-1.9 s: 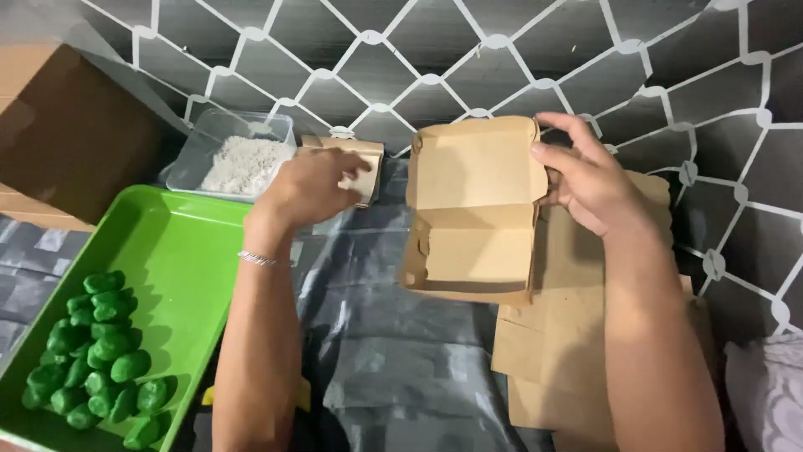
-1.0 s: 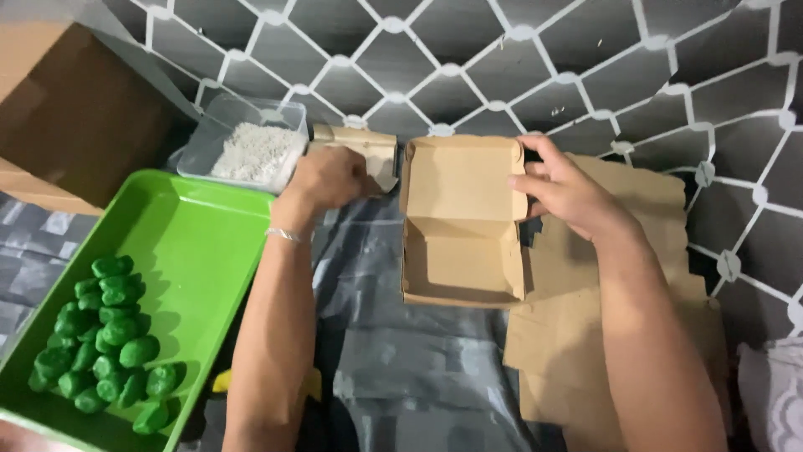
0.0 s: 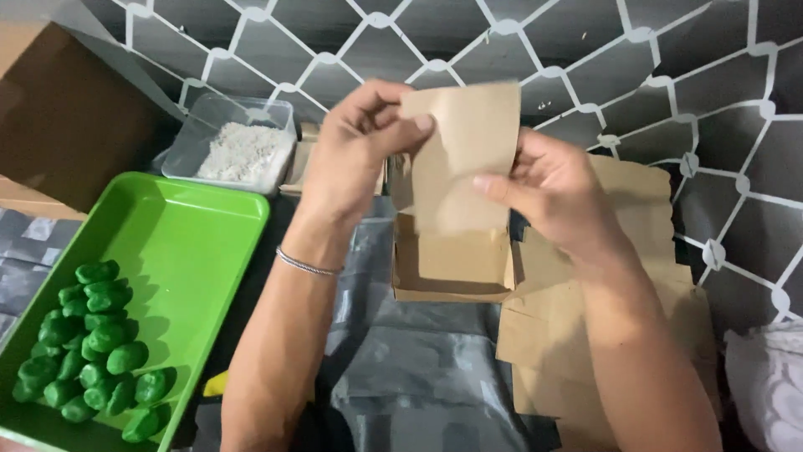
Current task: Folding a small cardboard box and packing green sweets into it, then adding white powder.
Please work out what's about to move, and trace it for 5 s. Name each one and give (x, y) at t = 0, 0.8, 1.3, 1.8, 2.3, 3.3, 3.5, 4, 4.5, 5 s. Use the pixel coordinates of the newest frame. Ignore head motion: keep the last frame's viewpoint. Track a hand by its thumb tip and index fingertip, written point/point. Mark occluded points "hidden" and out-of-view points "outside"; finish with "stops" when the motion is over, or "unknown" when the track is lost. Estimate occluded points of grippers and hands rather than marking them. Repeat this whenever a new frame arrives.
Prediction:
small brown cardboard box with lid: (454, 245) (453, 226) (454, 232) (455, 233) (445, 231) (445, 221) stops
brown paper liner sheet: (462, 157) (424, 258) (435, 269) (430, 272) (432, 266) (428, 252) (427, 252) (426, 250) (424, 260) (425, 270)
left hand: (428, 124)/(422, 110) (414, 219)/(427, 172) (414, 226)/(432, 169) (421, 217)/(438, 181) (405, 216)/(406, 192) (403, 213)/(400, 166) (403, 213)/(409, 185) (402, 214)/(412, 189) (401, 216)/(407, 186) (410, 209)/(415, 182)
right hand: (476, 188)/(473, 140) (452, 286)/(462, 283) (461, 282)/(473, 270) (447, 282)/(469, 282) (462, 255)/(467, 267) (460, 288)/(462, 287) (451, 283)/(463, 282) (451, 285)/(464, 286) (441, 299)/(450, 279) (455, 283)/(456, 284)

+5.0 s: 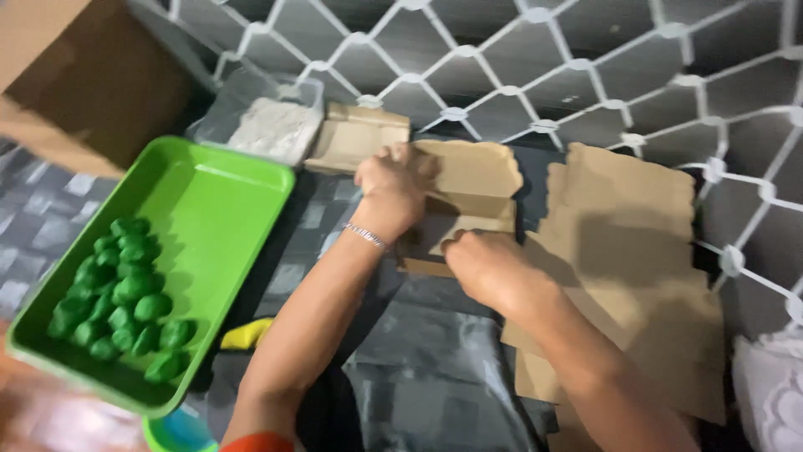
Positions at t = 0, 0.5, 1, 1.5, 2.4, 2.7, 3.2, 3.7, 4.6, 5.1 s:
small brown cardboard box with lid: (460, 207) (453, 208) (458, 207) (433, 228) (433, 260) (418, 244) (431, 240) (428, 240) (432, 246) (425, 250)
brown paper liner sheet: (435, 234) (405, 259) (405, 259) (405, 259) (405, 259) (405, 259) (405, 259) (405, 259) (402, 278) (411, 281)
round green sweet: hidden hidden hidden (139, 214) (417, 249) (408, 256) (389, 249) (387, 245) (384, 253) (382, 258)
round green sweet: hidden hidden hidden (175, 221) (172, 202) stops
left hand: (425, 191)/(432, 166) (281, 190)/(275, 170) (115, 233)/(122, 232) (152, 212)/(129, 231) (395, 244)/(386, 219) (370, 231)/(374, 194) (374, 224)/(382, 220) (377, 228)/(383, 222) (389, 265)/(391, 211) (155, 190)/(154, 189)
right hand: (463, 267)/(464, 268) (445, 285)/(451, 268) (443, 286)/(454, 273) (457, 291)/(467, 300) (426, 262)/(411, 235) (418, 270)/(424, 258) (415, 256)/(401, 247) (421, 263)/(409, 255) (445, 311)/(459, 312) (459, 247)/(456, 248)

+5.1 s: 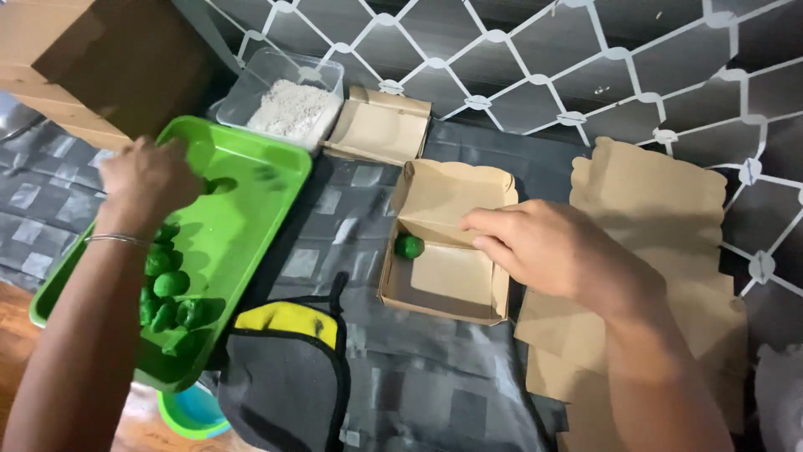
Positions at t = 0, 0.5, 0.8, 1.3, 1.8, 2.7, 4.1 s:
round green sweet: (205, 186) (205, 186) (208, 171) (447, 237) (438, 246) (428, 256) (427, 245)
left hand: (178, 171)/(176, 170) (179, 192)/(176, 149) (222, 176)/(223, 168) (438, 229)/(433, 191) (412, 245)/(414, 232) (407, 249)/(409, 235) (244, 208)/(247, 215)
right hand: (481, 241)/(478, 242) (476, 240)/(466, 231) (473, 235)/(466, 226) (436, 252)/(426, 213) (443, 262)/(434, 244) (432, 267)/(447, 258) (431, 275)/(445, 276)

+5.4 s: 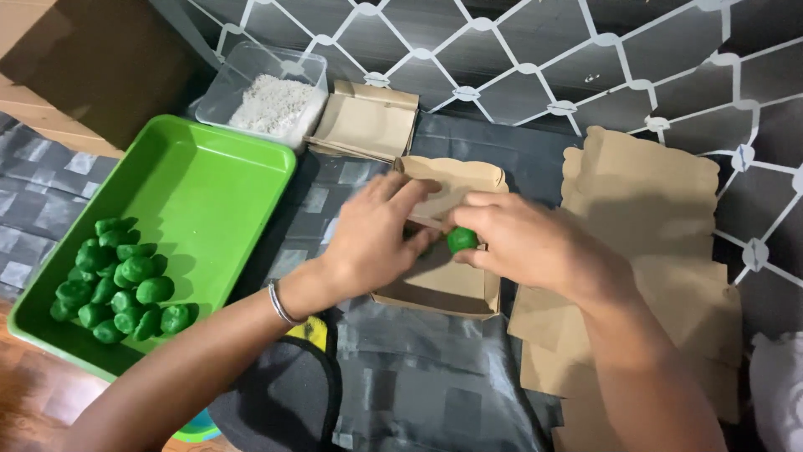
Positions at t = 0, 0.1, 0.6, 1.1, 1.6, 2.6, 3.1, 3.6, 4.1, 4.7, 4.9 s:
round green sweet: (462, 240) (460, 248) (440, 259) (445, 255) (443, 248) stops
round green sweet: hidden hidden hidden hidden hidden hidden hidden (332, 191) (461, 199) (465, 254) (466, 256)
left hand: (434, 233)/(429, 197) (416, 238)/(422, 187) (410, 256)/(431, 171) (416, 259)/(429, 192) (418, 260)/(431, 190) (147, 236)/(121, 221) (150, 233)/(139, 215) (333, 203)/(327, 179) (437, 188)/(429, 215) (431, 257)/(446, 170) (431, 259)/(444, 173)
right hand: (458, 253)/(463, 236) (449, 263)/(456, 249) (446, 269)/(439, 249) (464, 256)/(464, 255) (464, 252)/(461, 250) (481, 233)/(498, 240) (472, 243)/(489, 244) (466, 227)/(453, 215) (462, 218)/(456, 192) (484, 257)/(480, 251) (481, 247)/(478, 248)

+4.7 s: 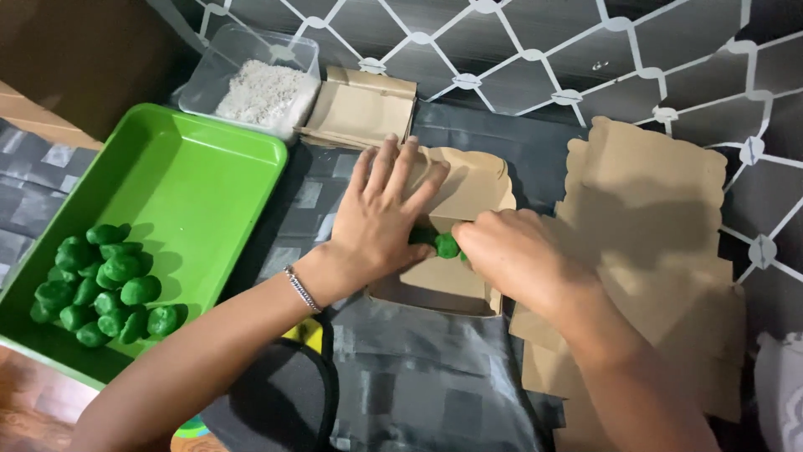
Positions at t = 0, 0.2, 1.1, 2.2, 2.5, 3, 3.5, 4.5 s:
round green sweet: hidden hidden hidden (296, 196) (415, 225) (415, 250) (395, 268) (390, 265)
left hand: (428, 257)/(445, 167) (428, 259)/(442, 169) (394, 229)/(379, 135) (290, 218)/(309, 179) (405, 240)/(408, 190) (377, 228)/(374, 187) (369, 239)/(376, 193) (178, 204)/(137, 214)
right hand: (483, 258)/(479, 251) (481, 247)/(477, 248) (445, 276)/(460, 283) (427, 247)/(404, 217) (422, 247)/(407, 210) (418, 261)/(416, 241) (390, 279)/(393, 258) (430, 249)/(434, 258)

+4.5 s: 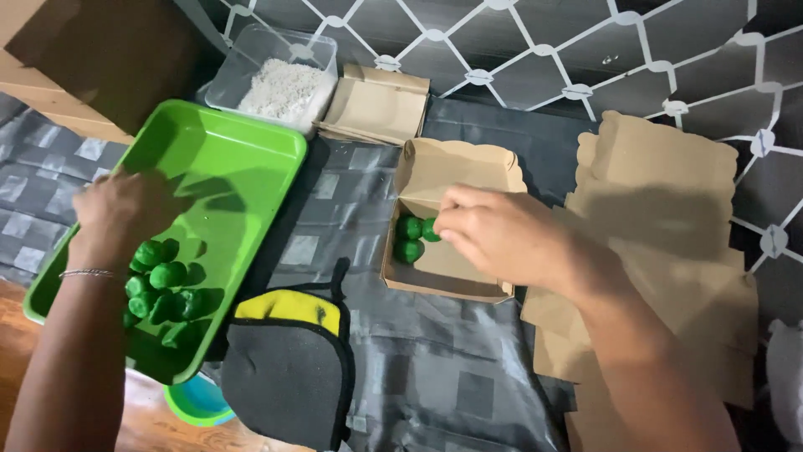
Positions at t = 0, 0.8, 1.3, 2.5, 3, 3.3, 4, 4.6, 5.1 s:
round green sweet: hidden (398, 211) (440, 247) (429, 254) stops
round green sweet: hidden hidden hidden hidden (152, 240) (286, 209) (467, 250) (456, 257) (453, 257)
left hand: (204, 194)/(165, 204) (386, 225)/(396, 171) (406, 245)/(404, 187) (267, 205)/(256, 172) (150, 254)/(156, 241) (286, 229)/(285, 194) (426, 254)/(432, 166) (424, 260)/(427, 170) (429, 250)/(427, 184)
right hand: (445, 232)/(449, 243) (427, 241)/(395, 190) (442, 266)/(443, 242) (434, 265)/(433, 249) (456, 227)/(450, 222) (454, 220)/(450, 223) (471, 269)/(459, 243) (460, 278)/(453, 245) (462, 272)/(456, 245)

